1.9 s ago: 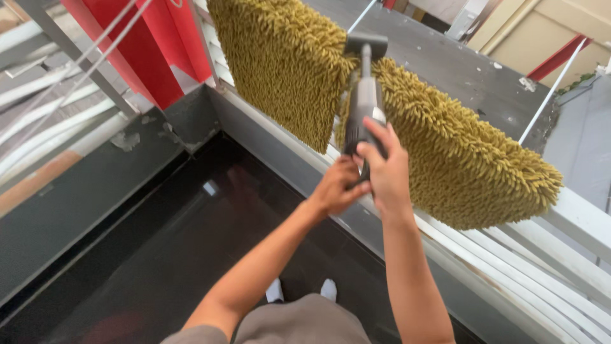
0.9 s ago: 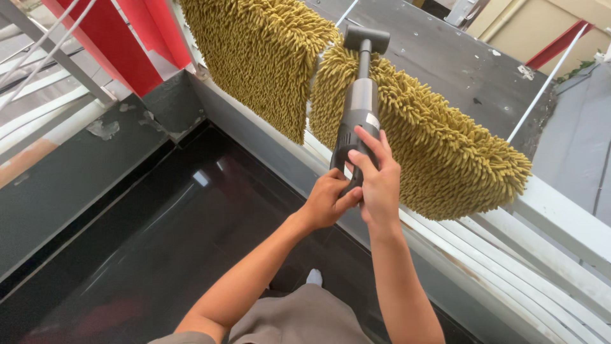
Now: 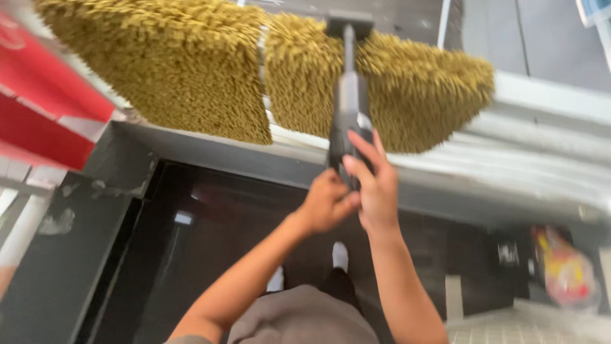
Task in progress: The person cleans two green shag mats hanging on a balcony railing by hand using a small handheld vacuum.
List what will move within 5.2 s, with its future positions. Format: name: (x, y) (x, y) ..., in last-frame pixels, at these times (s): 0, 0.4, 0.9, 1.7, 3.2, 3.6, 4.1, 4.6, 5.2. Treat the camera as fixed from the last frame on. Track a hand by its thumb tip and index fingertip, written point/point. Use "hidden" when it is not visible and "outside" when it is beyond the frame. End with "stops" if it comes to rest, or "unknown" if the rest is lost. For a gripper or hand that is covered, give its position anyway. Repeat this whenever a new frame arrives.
dark gray handheld vacuum: (350, 107) (367, 143) (379, 128) (335, 131) (360, 125) (343, 108) (286, 97) (259, 102) (289, 120)
left hand: (360, 200)/(345, 204) (345, 236)/(337, 236) (352, 213)/(341, 220) (272, 201)/(275, 208) (302, 182)/(290, 193) (301, 159)/(283, 177) (243, 156)/(241, 161) (221, 164)/(217, 166) (240, 181)/(235, 177)
right hand: (350, 160)/(352, 135) (345, 192)/(354, 170) (352, 175)/(364, 155) (282, 158)/(296, 146) (314, 149)/(347, 157) (290, 134)/(322, 135) (240, 121)/(268, 119) (209, 122)/(237, 118) (229, 144)/(256, 142)

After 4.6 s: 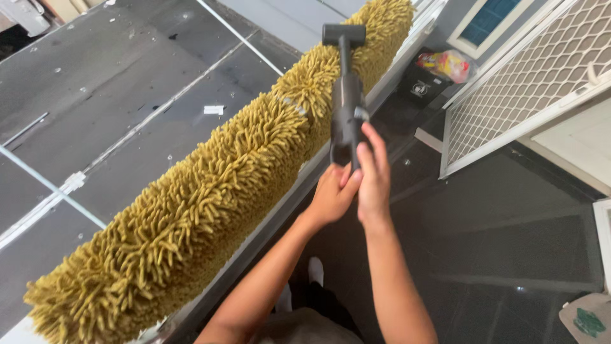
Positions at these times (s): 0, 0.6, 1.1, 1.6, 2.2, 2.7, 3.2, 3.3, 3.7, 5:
dark gray handheld vacuum: (347, 103) (373, 91) (385, 63) (380, 81) (342, 141) (303, 200) (297, 194) (302, 186) (340, 133) (346, 110)
left hand: (361, 175)/(346, 186) (374, 171)/(357, 179) (388, 142)/(370, 153) (384, 167)/(378, 167) (347, 233)/(343, 230) (307, 301)/(300, 298) (290, 293)/(289, 287) (296, 278)/(293, 276) (345, 226)/(331, 230) (350, 185)/(343, 200)
right hand: (363, 145)/(361, 125) (387, 142)/(386, 124) (400, 106)/(399, 92) (392, 131)/(391, 115) (352, 197)/(354, 176) (303, 270)/(308, 243) (289, 264)/(295, 240) (296, 249)/(300, 228) (347, 191)/(348, 172) (353, 152)/(361, 139)

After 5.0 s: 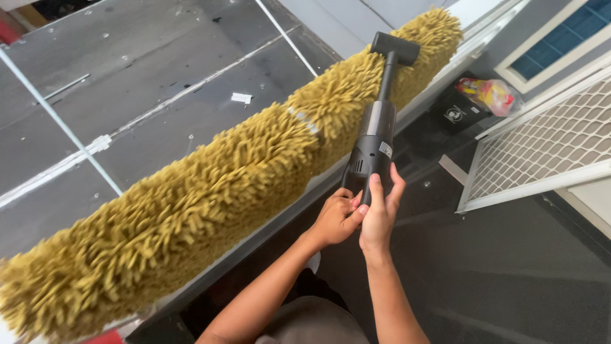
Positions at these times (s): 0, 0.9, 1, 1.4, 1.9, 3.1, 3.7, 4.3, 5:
dark gray handheld vacuum: (376, 132) (350, 199) (347, 220) (363, 191) (410, 116) (398, 134) (364, 195) (387, 147) (372, 150)
left hand: (366, 210)/(356, 223) (344, 292)/(325, 289) (337, 306)/(320, 301) (353, 285)/(333, 281) (403, 193)/(385, 204) (383, 207)/(375, 220) (356, 275)/(355, 286) (390, 225)/(381, 234) (384, 229)/(377, 239)
right hand: (376, 178)/(386, 164) (349, 270)/(363, 242) (346, 281)/(361, 252) (364, 257)/(375, 233) (422, 161)/(425, 149) (401, 180)/(409, 167) (369, 256)/(379, 233) (402, 197)/(405, 181) (390, 204)/(394, 176)

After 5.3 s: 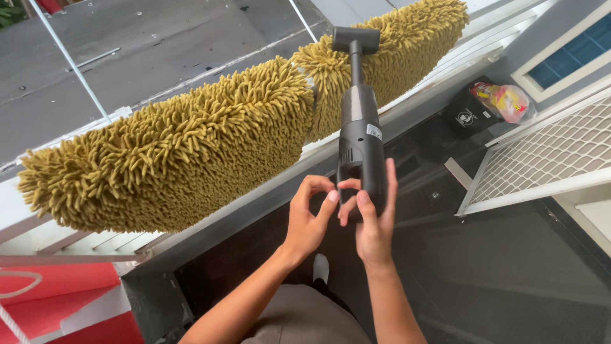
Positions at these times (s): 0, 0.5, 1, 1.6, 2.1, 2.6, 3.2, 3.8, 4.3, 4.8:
dark gray handheld vacuum: (361, 120) (363, 124) (376, 140) (373, 130) (372, 126) (371, 113) (372, 125) (396, 102) (418, 79) (435, 73)
left hand: (336, 193)/(330, 187) (353, 200)/(348, 185) (356, 96)/(380, 98) (350, 91)/(368, 96) (349, 87)/(370, 92) (359, 168)/(365, 186) (379, 175)/(388, 205) (394, 143)/(402, 169) (401, 119)/(414, 143) (418, 120)/(422, 146)
right hand: (364, 191)/(387, 158) (386, 176)/(388, 153) (412, 207)/(411, 179) (407, 191)/(411, 163) (393, 192)/(407, 162) (392, 165)/(398, 142) (397, 190)/(402, 167) (406, 155)/(414, 139) (425, 127)/(433, 113) (437, 128)/(448, 112)

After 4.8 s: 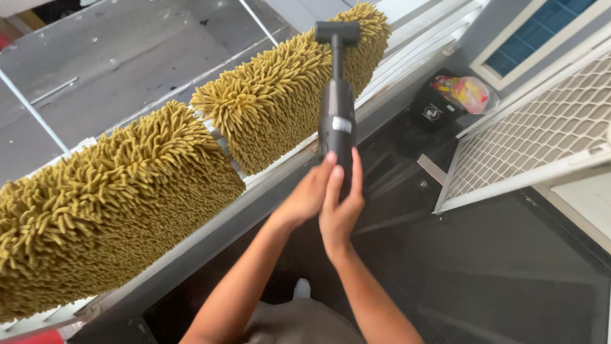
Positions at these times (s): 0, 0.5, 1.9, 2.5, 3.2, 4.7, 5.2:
dark gray handheld vacuum: (337, 111) (338, 101) (301, 154) (273, 176) (269, 213) (338, 133) (261, 196)
left hand: (331, 158)/(344, 180) (340, 150)/(353, 172) (304, 206)/(319, 212) (278, 231)/(297, 245) (283, 276)/(275, 282) (344, 176)/(325, 188) (268, 256)/(251, 265)
right hand: (338, 171)/(353, 151) (345, 156)/(357, 138) (315, 203)/(315, 185) (290, 238)/(302, 204) (296, 255)/(274, 255) (350, 166)/(322, 170) (278, 242)/(249, 251)

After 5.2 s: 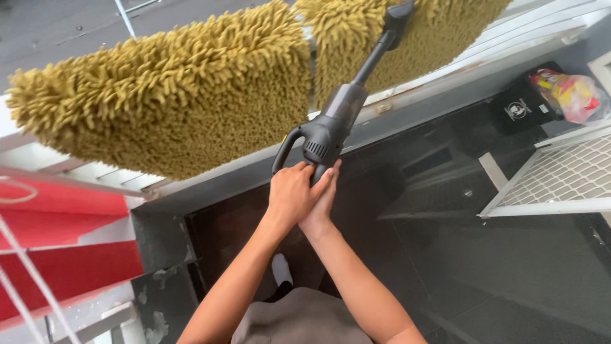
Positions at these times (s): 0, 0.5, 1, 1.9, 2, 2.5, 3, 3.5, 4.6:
dark gray handheld vacuum: (338, 115) (346, 135) (372, 76) (377, 59) (372, 55) (367, 54) (375, 70) (419, 57) (457, 7)
left hand: (330, 173)/(310, 179) (342, 195)/(334, 202) (381, 128)/(394, 137) (382, 106)/(411, 128) (378, 101)/(404, 120) (384, 139)/(367, 107) (376, 140)/(361, 109) (423, 113)/(402, 85) (461, 56)/(437, 33)
right hand: (338, 169)/(309, 168) (354, 186)/(343, 186) (391, 142)/(394, 129) (398, 145)/(381, 159) (389, 124)/(373, 150) (391, 126)/(366, 135) (389, 146)/(373, 147) (436, 117)/(413, 119) (468, 68)/(439, 81)

